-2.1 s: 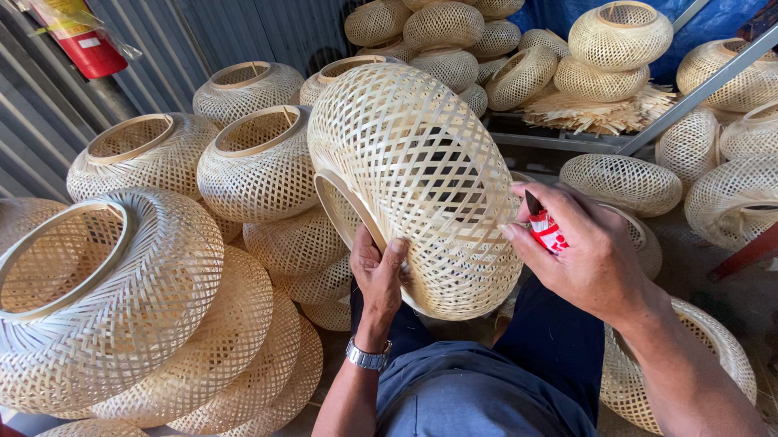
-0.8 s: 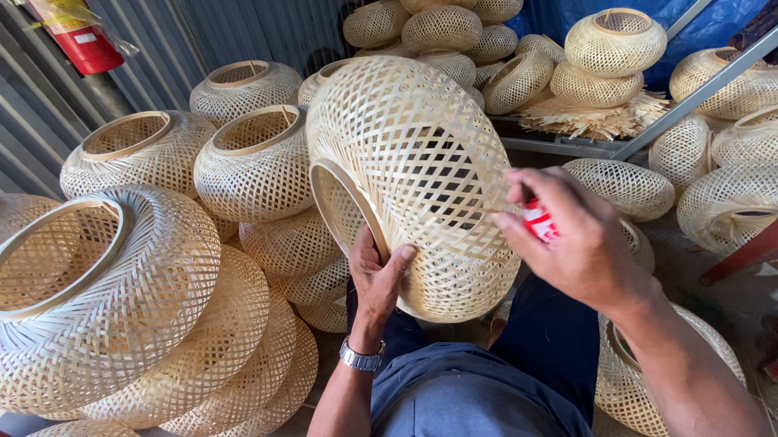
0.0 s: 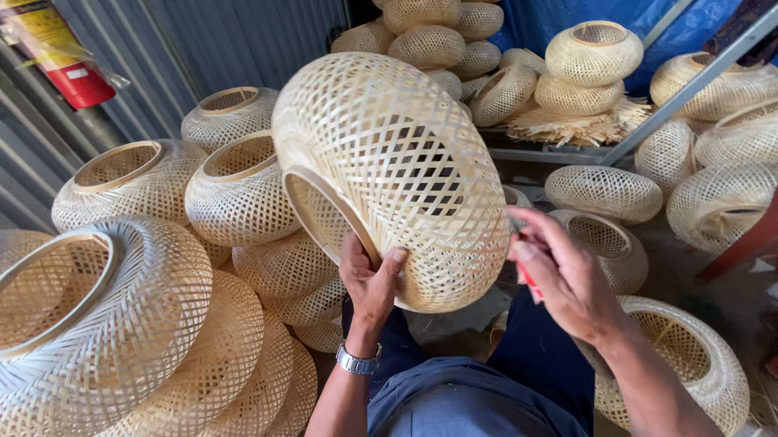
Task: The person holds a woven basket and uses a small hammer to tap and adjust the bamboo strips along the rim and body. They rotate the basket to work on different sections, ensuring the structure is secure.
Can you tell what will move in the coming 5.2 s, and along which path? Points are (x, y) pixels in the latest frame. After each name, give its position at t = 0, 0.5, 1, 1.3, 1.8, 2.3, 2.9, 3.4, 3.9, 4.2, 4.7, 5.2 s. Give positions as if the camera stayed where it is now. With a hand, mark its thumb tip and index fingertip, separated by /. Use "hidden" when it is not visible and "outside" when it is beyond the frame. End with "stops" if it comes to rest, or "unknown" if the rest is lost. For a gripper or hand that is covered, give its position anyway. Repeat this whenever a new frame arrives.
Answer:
round woven bamboo basket: (391, 182) (354, 169) (368, 192) (391, 195) (406, 201) (409, 211) (436, 160) (429, 175) (421, 178) (427, 196) (428, 200) (431, 203)
knife-like tool with red-white wrap and wooden handle: (530, 279) (505, 251) (524, 232) (535, 220) (563, 261) (532, 221) (533, 303) (539, 255) (526, 258) (507, 248) (497, 245) (516, 246)
left hand: (399, 249)/(380, 225) (413, 257)/(379, 232) (401, 250)/(378, 233) (396, 252)/(378, 231) (407, 258)/(393, 235) (399, 259)/(389, 239) (379, 248)/(390, 214) (354, 152)/(371, 152) (354, 158)/(372, 159) (372, 156)/(384, 172) (383, 149)/(396, 164) (376, 154)/(390, 170)
right hand: (523, 253)/(513, 218) (485, 250)/(484, 199) (491, 246)/(492, 206) (526, 231)/(522, 181) (505, 261)/(449, 228) (525, 229)/(520, 189) (519, 299)/(500, 230) (501, 276)/(513, 210) (488, 254)/(490, 215) (484, 252)/(472, 226) (487, 253)/(481, 223) (489, 257)/(485, 225)

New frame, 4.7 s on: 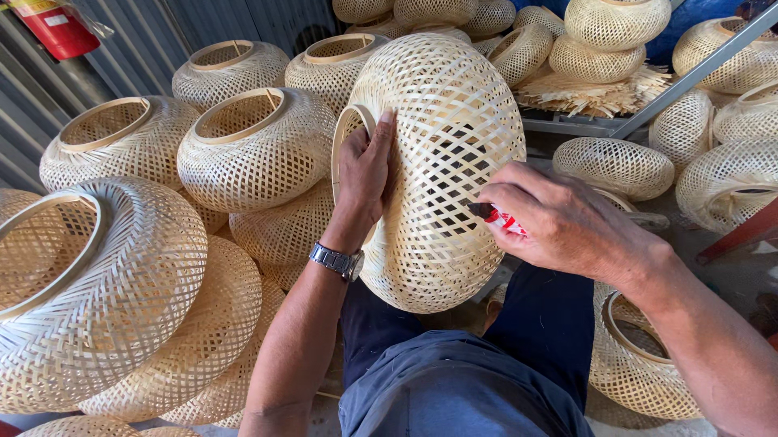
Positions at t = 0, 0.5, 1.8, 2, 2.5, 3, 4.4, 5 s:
round woven bamboo basket: (432, 172) (434, 176) (394, 185) (395, 191) (393, 191) (384, 183) (412, 171) (410, 169)
knife-like tool with red-white wrap and wooden handle: (504, 221) (525, 223) (546, 271) (530, 247) (493, 242) (505, 235) (510, 241) (506, 225)
left hand: (385, 115)/(398, 132) (378, 120)/(392, 139) (330, 203)/(343, 189) (319, 209)/(335, 187) (318, 205)/(336, 190) (317, 200)/(333, 185) (343, 168)/(357, 161) (355, 168)/(361, 158)
right hand: (492, 230)/(488, 197) (494, 234)/(493, 199) (534, 238)/(522, 222) (516, 260)/(516, 231) (484, 265)/(479, 191) (481, 252)/(460, 209) (499, 262)/(501, 189) (508, 242)/(457, 209)

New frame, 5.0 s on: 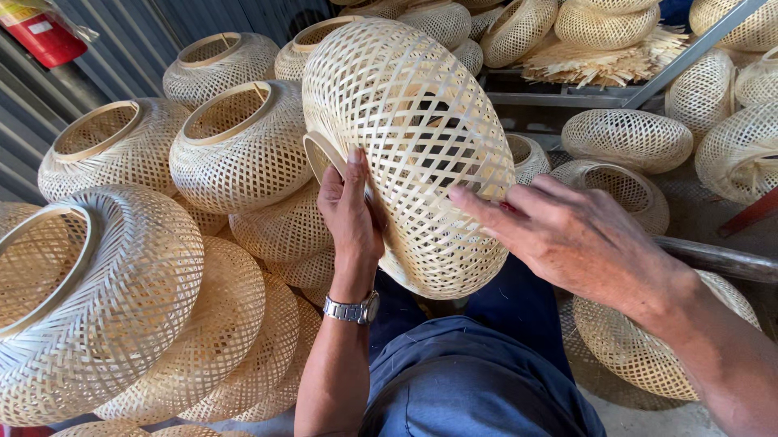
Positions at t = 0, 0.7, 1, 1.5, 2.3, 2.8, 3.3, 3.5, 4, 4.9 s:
round woven bamboo basket: (410, 158) (408, 174) (416, 177) (423, 179) (412, 176) (414, 182) (439, 205) (445, 201) (425, 181) (409, 171)
knife-like tool with red-white wrap and wooden handle: (511, 211) (526, 237) (523, 231) (500, 226) (540, 206) (511, 211) (526, 229) (537, 224) (570, 308) (502, 217)
left hand: (352, 160)/(359, 149) (360, 159)/(367, 170) (357, 162)/(366, 150) (366, 162)/(378, 151) (364, 164)/(373, 169) (371, 161)/(381, 167) (409, 160)/(409, 178) (417, 155)/(418, 175) (391, 154)/(389, 160) (391, 158)/(383, 158)
right hand: (514, 228)/(459, 197) (526, 246)/(483, 225) (519, 250)/(506, 192) (508, 244)/(471, 185) (532, 222)/(522, 170) (516, 222)/(471, 203) (532, 244)/(497, 218) (543, 236)/(503, 205) (508, 312)/(479, 280) (499, 236)/(481, 165)

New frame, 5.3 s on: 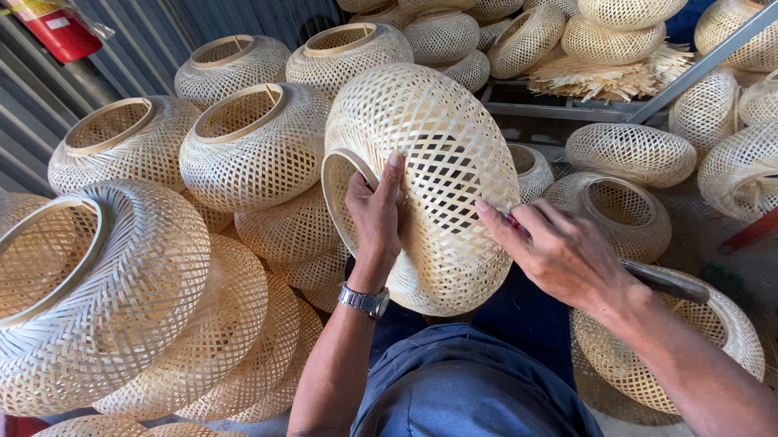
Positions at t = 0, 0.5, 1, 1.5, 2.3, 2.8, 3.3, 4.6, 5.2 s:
round woven bamboo basket: (422, 188) (411, 178) (410, 177) (402, 165) (414, 90) (467, 86) (397, 149) (410, 178) (420, 156)
knife-like tool with red-white wrap and wooden handle: (513, 221) (505, 214) (503, 205) (512, 219) (531, 244) (522, 258) (562, 245) (530, 199) (573, 202)
left hand: (392, 162)/(391, 162) (402, 161)/(394, 169) (407, 163)/(393, 173) (409, 161)/(399, 162) (391, 155)/(406, 172) (298, 88)/(366, 61) (311, 114)/(342, 109) (353, 118)/(369, 118) (348, 121)/(367, 119)
right hand: (517, 231)/(481, 208) (502, 232)/(488, 172) (502, 217)/(466, 194) (487, 227)/(468, 190) (555, 195)/(513, 216) (545, 210)/(528, 207) (562, 196)/(534, 207) (516, 208)/(477, 186) (534, 218)/(536, 164)

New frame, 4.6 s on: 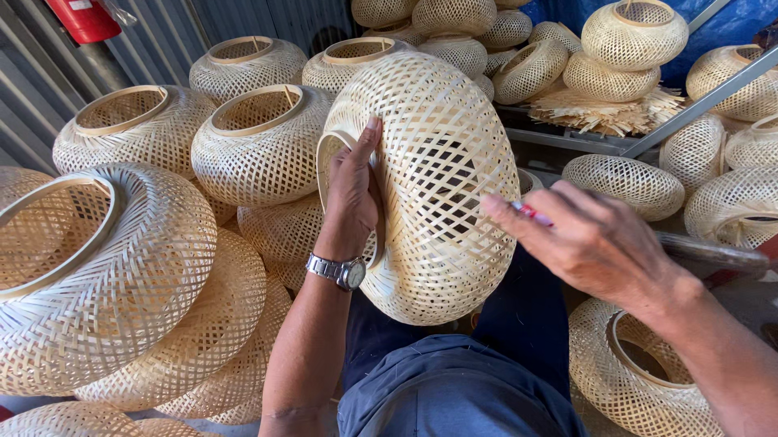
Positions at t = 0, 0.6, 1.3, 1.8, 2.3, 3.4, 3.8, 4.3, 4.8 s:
round woven bamboo basket: (419, 187) (431, 167) (426, 181) (430, 185) (431, 191) (440, 185) (442, 186) (442, 196) (437, 190)
knife-like tool with red-white wrap and wooden handle: (535, 215) (574, 222) (501, 238) (547, 233) (505, 237) (532, 232) (524, 231) (520, 234) (581, 207)
left hand: (372, 125)/(385, 127) (366, 127)/(383, 127) (379, 137)/(390, 133) (385, 143)/(396, 137) (407, 146)/(416, 145) (381, 161)/(393, 152) (383, 163)/(394, 153) (383, 169)/(397, 163) (355, 168)/(381, 160)
right hand: (520, 223)/(486, 198) (537, 234)/(543, 183) (488, 244)/(489, 214) (511, 241)/(519, 201) (485, 255)/(480, 221) (520, 255)/(515, 184) (511, 255)/(502, 179) (512, 252)/(484, 220) (564, 217)/(571, 156)

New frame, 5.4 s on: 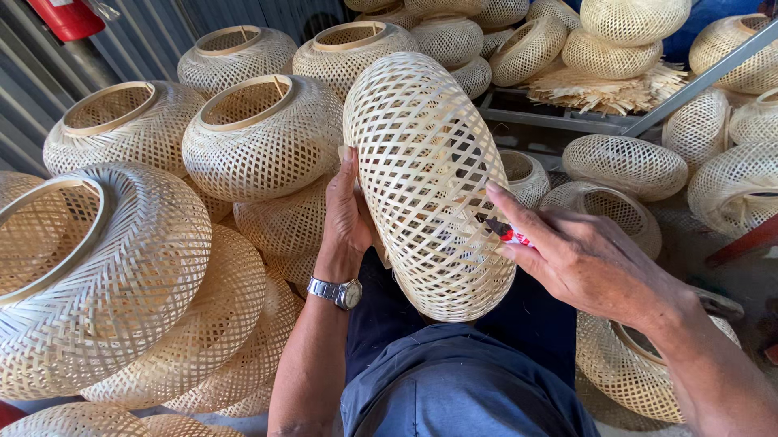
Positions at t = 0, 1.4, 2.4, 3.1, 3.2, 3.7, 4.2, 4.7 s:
round woven bamboo basket: (428, 186) (382, 148) (361, 150) (402, 168) (403, 168) (351, 141) (318, 131) (353, 152)
knife-like tool with red-white wrap and wooden handle: (515, 237) (537, 263) (526, 246) (550, 223) (535, 226) (512, 252) (508, 244) (552, 231)
left hand: (347, 154)/(372, 147) (354, 175)/(345, 161) (371, 204)/(350, 192) (305, 181)/(330, 154) (308, 181)/(333, 156) (328, 205)/(314, 183) (357, 220)/(316, 199) (304, 196)/(306, 175)
right hand: (508, 260)/(489, 181) (521, 218)/(512, 179) (518, 208)/(509, 177) (535, 245)/(532, 179) (523, 248)/(518, 181) (502, 219)/(500, 172) (496, 207)/(489, 169) (556, 187)/(553, 155)

